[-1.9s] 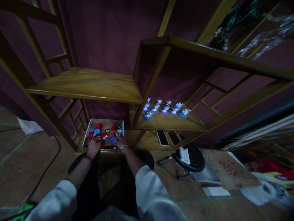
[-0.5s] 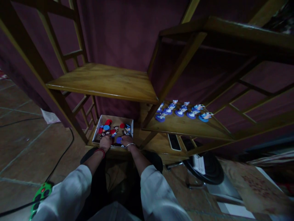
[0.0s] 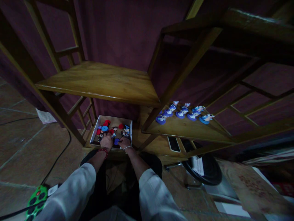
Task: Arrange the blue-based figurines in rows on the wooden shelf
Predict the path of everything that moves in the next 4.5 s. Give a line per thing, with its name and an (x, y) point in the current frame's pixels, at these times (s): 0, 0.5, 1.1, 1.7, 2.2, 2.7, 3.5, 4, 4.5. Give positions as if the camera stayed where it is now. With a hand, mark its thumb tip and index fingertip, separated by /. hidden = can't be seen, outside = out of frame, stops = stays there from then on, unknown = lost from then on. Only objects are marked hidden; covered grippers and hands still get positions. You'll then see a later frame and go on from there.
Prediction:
left hand: (111, 138)/(111, 135) (111, 138)/(112, 135) (112, 139)/(113, 137) (113, 141)/(115, 137) (113, 140)/(114, 136) (115, 141)/(116, 136) (113, 141)/(115, 140) (107, 135)/(107, 133) (112, 136)/(114, 134)
right hand: (118, 143)/(119, 142) (119, 141)/(117, 140) (119, 140)/(118, 137) (118, 140)/(117, 138) (114, 142)/(112, 137) (116, 142)/(115, 139) (121, 144)/(119, 138) stops

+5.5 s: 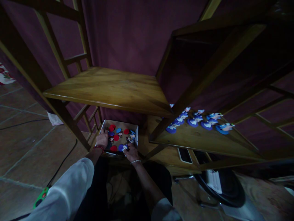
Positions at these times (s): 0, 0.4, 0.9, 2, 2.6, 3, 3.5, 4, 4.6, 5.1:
left hand: (106, 134)/(107, 132) (108, 136)/(107, 133) (114, 141)/(114, 136) (116, 145)/(118, 144) (117, 149)/(118, 147) (119, 147)/(120, 146) stops

